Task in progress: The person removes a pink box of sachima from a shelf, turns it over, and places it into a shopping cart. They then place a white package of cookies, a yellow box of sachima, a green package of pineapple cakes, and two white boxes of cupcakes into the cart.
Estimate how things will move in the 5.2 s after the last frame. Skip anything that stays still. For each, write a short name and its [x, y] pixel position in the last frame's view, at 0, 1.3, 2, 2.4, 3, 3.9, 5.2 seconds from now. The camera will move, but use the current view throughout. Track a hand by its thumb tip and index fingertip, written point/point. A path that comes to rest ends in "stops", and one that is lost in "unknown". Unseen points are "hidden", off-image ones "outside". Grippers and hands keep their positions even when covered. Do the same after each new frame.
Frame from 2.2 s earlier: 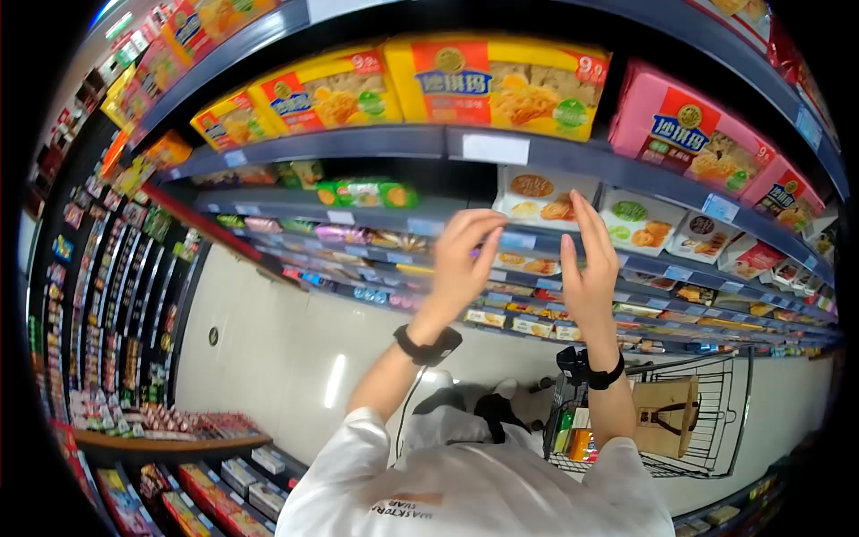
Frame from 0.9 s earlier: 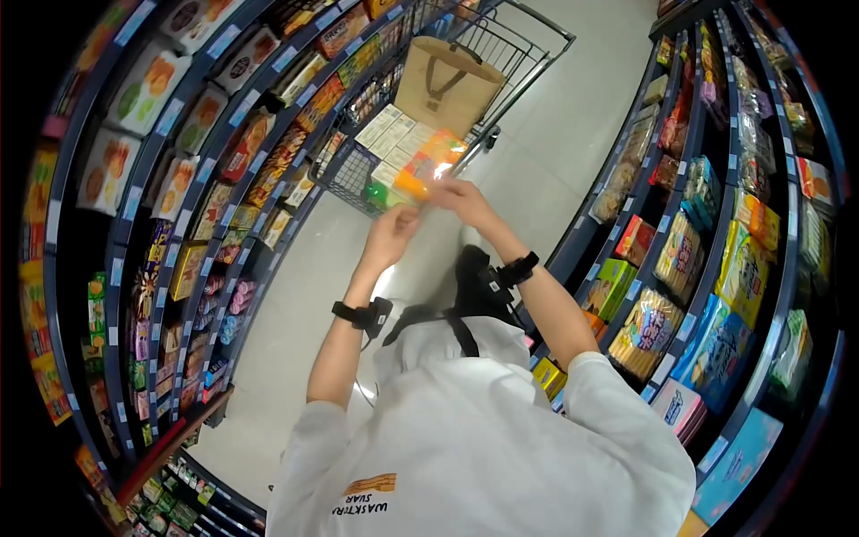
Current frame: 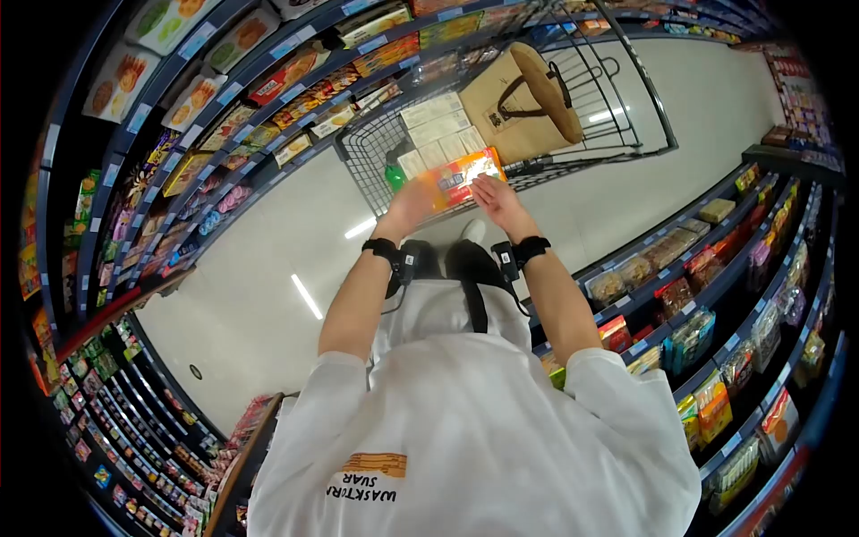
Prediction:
orange sachima package: [460, 177] [460, 182] [309, 192] [195, 294] [108, 327] [50, 314] [37, 286]
left hand: [432, 178]/[442, 180] [426, 170]/[428, 173] [260, 290]/[239, 278] [194, 400]/[178, 396] [120, 401]/[113, 399] [65, 367]/[57, 362] [47, 331]/[41, 331]
right hand: [487, 176]/[476, 174] [481, 148]/[477, 151] [317, 220]/[310, 178] [196, 357]/[165, 327] [99, 357]/[83, 341] [56, 350]/[43, 335] unknown

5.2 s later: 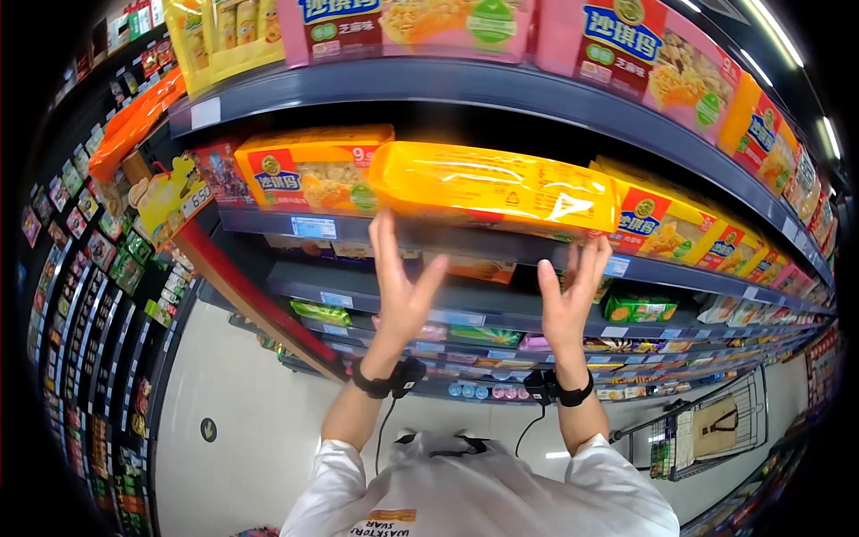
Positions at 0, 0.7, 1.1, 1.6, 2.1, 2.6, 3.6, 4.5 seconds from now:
left hand: [441, 258]/[392, 202] [446, 245]/[399, 196] [449, 238]/[405, 189] [459, 244]/[423, 193] [460, 269]/[432, 226] [507, 392]/[512, 389] outside [704, 496]/[703, 493]
right hand: [541, 264]/[592, 223] [538, 252]/[582, 217] [534, 251]/[583, 210] [529, 258]/[568, 216] [531, 287]/[556, 247] [529, 409]/[545, 385] outside [716, 513]/[714, 509]

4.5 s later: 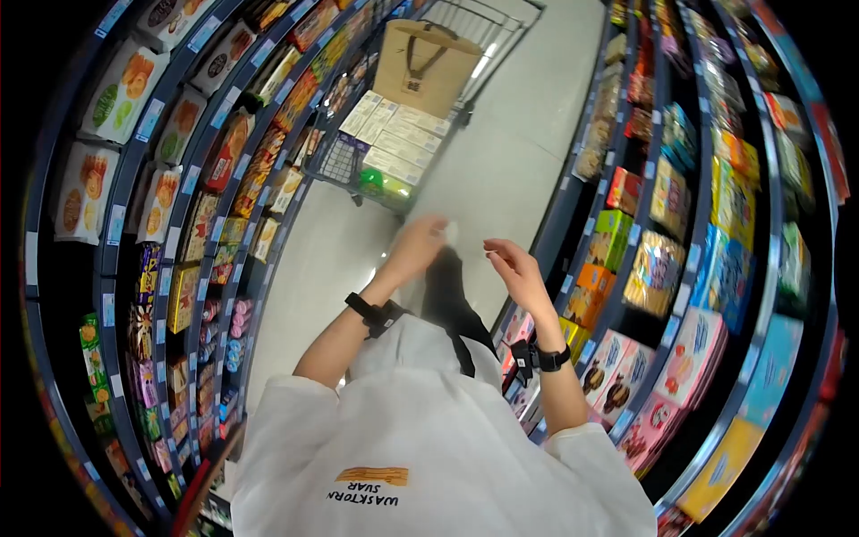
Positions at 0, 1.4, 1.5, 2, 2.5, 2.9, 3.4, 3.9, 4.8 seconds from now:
green pineapple cake package: [384, 185] [381, 188] [375, 184] [371, 138] [352, 222] [253, 360] [212, 447] [144, 456] [108, 434]
left hand: [442, 235]/[442, 224] [400, 190]/[395, 190] [399, 191]/[394, 191] [380, 149]/[331, 130] [363, 228]/[328, 206] [261, 392]/[242, 387] [228, 469]/[226, 458] [158, 478]/[153, 478] [111, 455]/[110, 451]
right hand: [493, 255]/[488, 244] [367, 182]/[360, 177] [364, 177]/[359, 173] [369, 128]/[356, 125] [359, 227]/[341, 221] [247, 344]/[222, 332] [196, 441]/[180, 429] [133, 437]/[127, 431] [111, 428]/[98, 414]

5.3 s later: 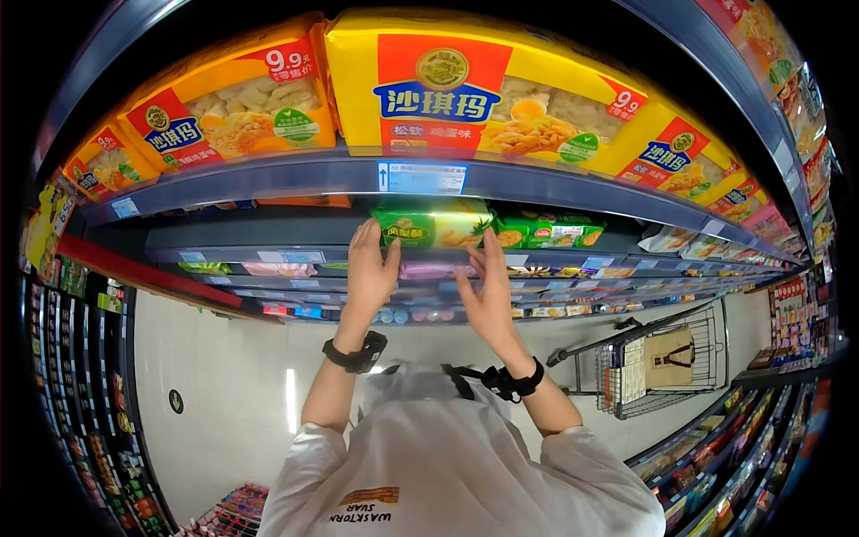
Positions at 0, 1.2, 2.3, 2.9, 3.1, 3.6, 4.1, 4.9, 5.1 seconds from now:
white and orange cupcake box: [624, 392] [624, 392] [624, 392] [623, 385] [618, 386] [626, 383] [674, 372] [710, 406] [702, 406]
left hand: [396, 240]/[385, 223] [630, 411]/[637, 400] [636, 387]/[630, 386] [629, 376]/[621, 369] [623, 376]/[619, 366] [623, 374]/[619, 366] [669, 364]/[673, 351] [712, 404]/[709, 391] [703, 416]/[699, 400]
right hand: [463, 270]/[489, 230] [657, 454]/[668, 444] [649, 403]/[645, 401] [616, 399]/[610, 402] [613, 401]/[607, 403] [629, 393]/[625, 393] [680, 390]/[675, 390] [718, 415]/[712, 407] [716, 408]/[709, 401]

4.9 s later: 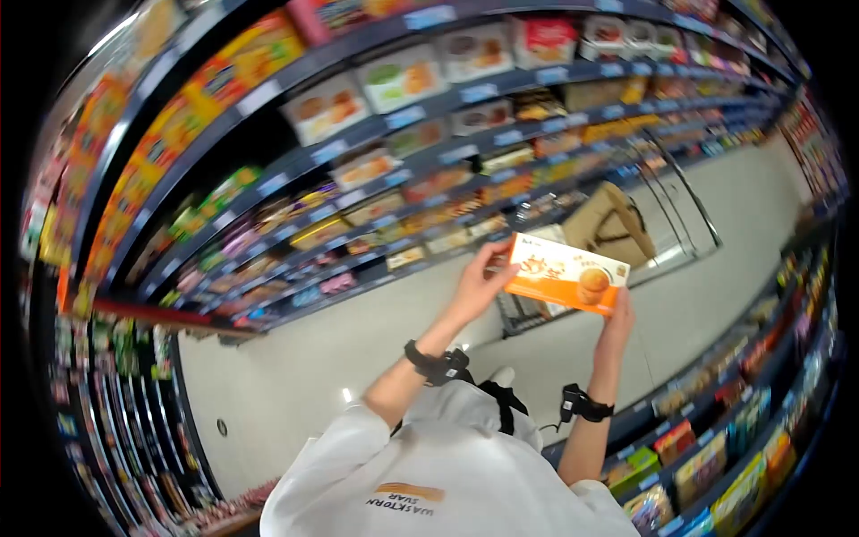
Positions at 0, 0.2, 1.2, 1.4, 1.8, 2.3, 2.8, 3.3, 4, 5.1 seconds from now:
white and orange cupcake box: [566, 275] [491, 275] [220, 330] [197, 318] [170, 289] [154, 252] [161, 251] [162, 251] [162, 251] hidden
left hand: [517, 266]/[511, 247] [426, 289]/[419, 263] [200, 358]/[199, 355] [178, 344]/[179, 341] [152, 312]/[153, 307] [144, 272]/[142, 265] [150, 268]/[147, 259] [146, 270]/[143, 263] [230, 333]/[235, 330] [521, 333]/[523, 330]
right hand: [620, 290]/[609, 279] [564, 276]/[554, 268] [223, 306]/[229, 299] [199, 294]/[203, 286] [176, 271]/[177, 258] [153, 250]/[153, 236] [160, 255]/[164, 238] [166, 264]/[167, 244] [254, 350]/[262, 339] [538, 332]/[537, 327]

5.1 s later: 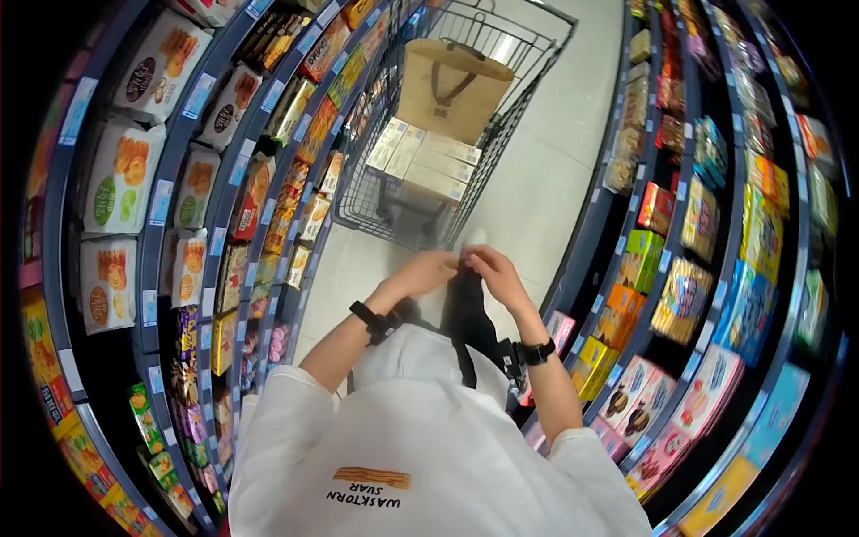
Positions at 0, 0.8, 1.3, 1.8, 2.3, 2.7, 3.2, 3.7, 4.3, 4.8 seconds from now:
white and orange cupcake box: [435, 183] [435, 183] [436, 182] [436, 186] [435, 188] [434, 186] [427, 148] [440, 71] [469, 230] [292, 500]
left hand: [456, 272]/[454, 264] [423, 183]/[417, 179] [420, 178]/[414, 167] [426, 171]/[409, 163] [420, 171]/[401, 168] [418, 170]/[402, 167] [407, 127]/[401, 115] [387, 63]/[376, 35] [386, 301]/[335, 248] outside/[284, 533]
right hand: [471, 259]/[465, 251] [441, 193]/[446, 197] [445, 197]/[449, 201] [447, 204]/[449, 209] [445, 209]/[446, 209] [440, 201]/[441, 204] [439, 180]/[440, 180] [488, 114]/[500, 98] [569, 219]/[558, 172] [308, 494]/[278, 469]

